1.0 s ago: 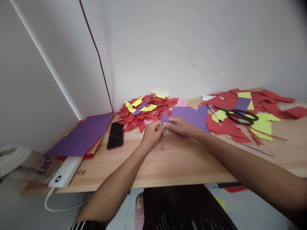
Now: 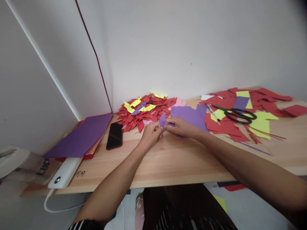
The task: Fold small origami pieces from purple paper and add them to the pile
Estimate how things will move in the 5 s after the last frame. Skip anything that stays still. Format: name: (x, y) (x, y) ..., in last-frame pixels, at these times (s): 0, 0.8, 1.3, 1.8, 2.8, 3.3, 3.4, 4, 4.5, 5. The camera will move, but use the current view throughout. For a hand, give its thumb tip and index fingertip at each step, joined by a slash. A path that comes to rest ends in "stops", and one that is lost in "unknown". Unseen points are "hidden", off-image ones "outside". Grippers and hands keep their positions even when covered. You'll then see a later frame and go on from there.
left hand: (164, 128)/(160, 134) (165, 129)/(161, 134) (165, 126)/(162, 130) (164, 123)/(162, 128) (162, 125)/(163, 124) (162, 126)/(164, 125) (163, 126)/(164, 127) (163, 127)/(160, 127) (162, 126)/(161, 125) (162, 128)/(158, 124)
right hand: (166, 127)/(169, 129) (164, 128)/(170, 132) (164, 121)/(172, 128) (161, 120)/(166, 125) (163, 123)/(168, 124) (163, 126)/(167, 126) (164, 127)/(168, 127) (164, 129)/(166, 129) (164, 127)/(163, 126) (163, 131)/(165, 130)

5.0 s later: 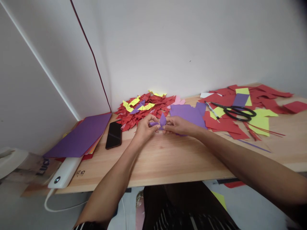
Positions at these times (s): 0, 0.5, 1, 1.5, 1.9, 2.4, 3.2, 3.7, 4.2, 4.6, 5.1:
left hand: (161, 126)/(157, 123) (164, 128)/(158, 127) (161, 125)/(156, 125) (164, 123)/(159, 130) (160, 121)/(154, 130) (148, 112)/(151, 126) (158, 119)/(155, 126) (158, 119)/(158, 124) (159, 122)/(157, 127) (160, 123)/(157, 126) (158, 122)/(156, 128)
right hand: (162, 129)/(164, 128) (163, 131)/(164, 130) (160, 130)/(164, 129) (161, 126)/(166, 128) (159, 124)/(164, 130) (158, 123)/(161, 128) (157, 128)/(159, 135) (157, 126)/(159, 132) (155, 127)/(159, 134) stops

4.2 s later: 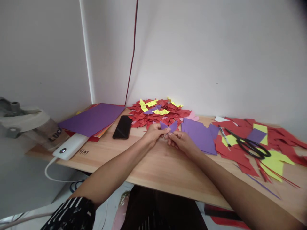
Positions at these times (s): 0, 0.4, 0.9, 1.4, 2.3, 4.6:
right hand: (167, 133)/(168, 141) (168, 132)/(170, 141) (167, 134)/(169, 143) (167, 134)/(169, 143) (167, 135)/(171, 146) (170, 134)/(169, 141)

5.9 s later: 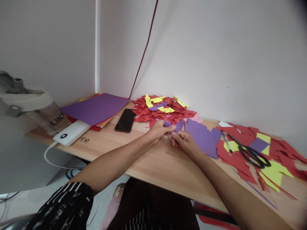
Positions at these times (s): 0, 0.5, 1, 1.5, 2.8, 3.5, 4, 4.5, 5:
small purple origami piece: (175, 127) (176, 126) (178, 124) (178, 124) (181, 125) (179, 130) stops
left hand: (179, 126)/(171, 130) (181, 130)/(174, 131) (179, 123)/(173, 131) (176, 125)/(173, 127) (180, 127)/(181, 130) (177, 127)/(179, 125) (178, 126)/(179, 126) (177, 127)/(177, 125) (178, 129)/(179, 130)
right hand: (171, 133)/(171, 142) (173, 132)/(172, 141) (174, 129)/(172, 138) (178, 127)/(178, 128) (185, 127)/(184, 127) (182, 127)/(181, 126) (183, 127)/(182, 127) (182, 126)/(181, 125) (181, 128)/(180, 129)

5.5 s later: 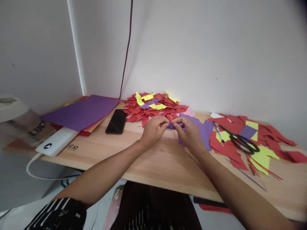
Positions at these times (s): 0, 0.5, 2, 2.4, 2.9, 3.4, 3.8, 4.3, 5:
small purple origami piece: (171, 126) (171, 122) (172, 120) (172, 123) (172, 122) (170, 118) (169, 118) (171, 122) (170, 118)
left hand: (168, 124)/(170, 126) (168, 121)/(170, 123) (171, 126)/(174, 126) (171, 123)/(174, 123) (171, 123)/(170, 122) (169, 122)/(168, 123) (169, 123)/(164, 123) (171, 124)/(168, 120) (171, 121)/(170, 122)

